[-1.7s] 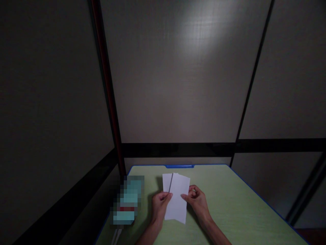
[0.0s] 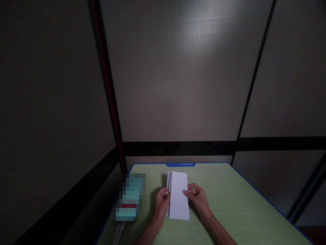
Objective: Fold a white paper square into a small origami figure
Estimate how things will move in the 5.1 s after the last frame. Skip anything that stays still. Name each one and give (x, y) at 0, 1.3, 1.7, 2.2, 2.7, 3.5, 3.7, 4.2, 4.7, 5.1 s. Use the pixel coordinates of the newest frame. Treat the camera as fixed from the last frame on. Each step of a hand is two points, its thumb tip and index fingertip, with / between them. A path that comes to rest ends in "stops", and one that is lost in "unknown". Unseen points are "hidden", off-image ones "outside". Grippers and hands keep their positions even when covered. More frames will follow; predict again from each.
white paper sheet: (179, 195) (182, 192) (180, 192) (180, 199) (179, 202) (186, 181) (183, 182) (183, 187) (177, 182) (177, 199)
white paper sheet: hidden hidden hidden hidden hidden (161, 186) (161, 187) (161, 188) (155, 188) (155, 188)
white paper sheet: (168, 189) (161, 192) (161, 192) (161, 192) (161, 192) (161, 192) hidden hidden hidden hidden
left hand: (175, 192)/(173, 193) (176, 186)/(177, 189) (177, 191)/(175, 198) (184, 197)/(180, 201) (184, 205)/(179, 204) (158, 181)/(159, 175) (154, 184)/(157, 175) (163, 185)/(159, 173) (183, 183)/(186, 184) (176, 188)/(183, 194)
right hand: (185, 191)/(188, 192) (187, 189)/(191, 190) (188, 188)/(194, 188) (179, 203)/(184, 204) (180, 214)/(184, 209) (192, 186)/(194, 191) (190, 187)/(192, 192) (190, 189)/(193, 193) (180, 199)/(181, 201) (189, 196)/(185, 197)

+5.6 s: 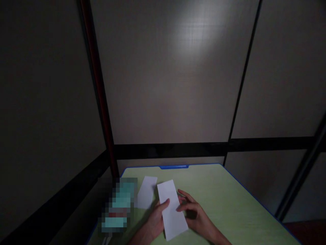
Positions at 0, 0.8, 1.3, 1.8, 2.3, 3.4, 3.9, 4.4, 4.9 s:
white paper sheet: (172, 209) (180, 207) (180, 203) (180, 202) (180, 203) (180, 204) (181, 205) (179, 202) (177, 202)
right hand: (181, 221)/(179, 211) (185, 203)/(188, 210) (185, 200)/(186, 203) (186, 201)/(187, 204) (186, 200)/(185, 200) (186, 199)/(185, 202) (186, 198)/(186, 203) (180, 208)/(179, 205) (180, 209)/(181, 213)

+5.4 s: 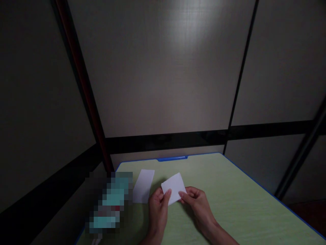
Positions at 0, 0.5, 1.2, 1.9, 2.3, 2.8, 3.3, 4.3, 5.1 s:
white paper sheet: (174, 189) (177, 188) (178, 191) (173, 190) (174, 190) (177, 186) (176, 186) (182, 189) (171, 179)
left hand: (171, 190)/(172, 187) (175, 190)/(176, 189) (176, 192)/(176, 194) (172, 189)/(173, 190) (173, 190)/(174, 186) (179, 196)/(177, 192) (176, 197)/(171, 185) (178, 200)/(179, 208) (170, 187)/(169, 200)
right hand: (179, 193)/(180, 195) (179, 194)/(174, 206) (174, 203)/(179, 212) (180, 192)/(177, 207) (180, 193)/(188, 212) (181, 193)/(183, 203) (182, 193)/(183, 202) (181, 201)/(184, 209) (191, 191)/(188, 178)

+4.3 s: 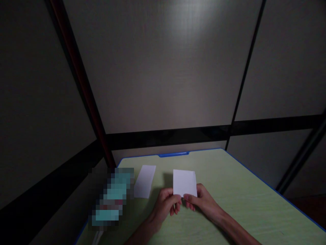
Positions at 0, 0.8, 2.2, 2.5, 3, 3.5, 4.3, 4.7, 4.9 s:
white paper sheet: (184, 184) (173, 175) (178, 192) (178, 188) (179, 188) (183, 184) (180, 188) stops
left hand: (181, 196)/(181, 204) (172, 183)/(171, 195) (175, 185)/(170, 193) (175, 185)/(171, 194) (176, 185)/(175, 194) (177, 189)/(179, 187) (176, 187)/(174, 193) (177, 187)/(172, 186) (177, 188)/(173, 180)
right hand: (183, 196)/(186, 204) (194, 187)/(191, 174) (186, 201)/(183, 196) (186, 190)/(183, 196) (185, 187)/(185, 192) (189, 182)/(188, 188) (187, 184)/(187, 189) (188, 185)/(189, 190) (188, 185)/(189, 190)

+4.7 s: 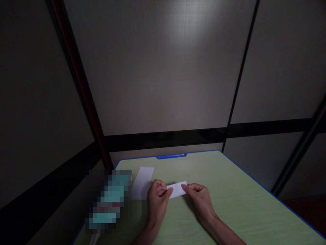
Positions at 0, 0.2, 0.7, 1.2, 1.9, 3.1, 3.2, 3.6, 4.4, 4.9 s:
white paper sheet: (177, 190) (177, 190) (178, 190) (179, 192) (181, 196) (181, 197) (181, 197) (179, 196) (175, 191) (177, 191)
left hand: (174, 188)/(168, 187) (173, 189)/(170, 182) (173, 190)/(173, 186) (175, 192)/(175, 190) (182, 196)/(178, 204) (184, 197)/(179, 205) (183, 196)/(178, 204) (181, 196)/(179, 204) (176, 190)/(172, 199) (177, 191)/(176, 196)
right hand: (184, 186)/(185, 191) (184, 186)/(186, 191) (184, 185)/(187, 192) (185, 185)/(195, 188) (181, 190)/(188, 183) (182, 185)/(183, 197) (181, 187)/(182, 198) (180, 187)/(180, 200) (175, 196)/(182, 204) (178, 192)/(180, 198)

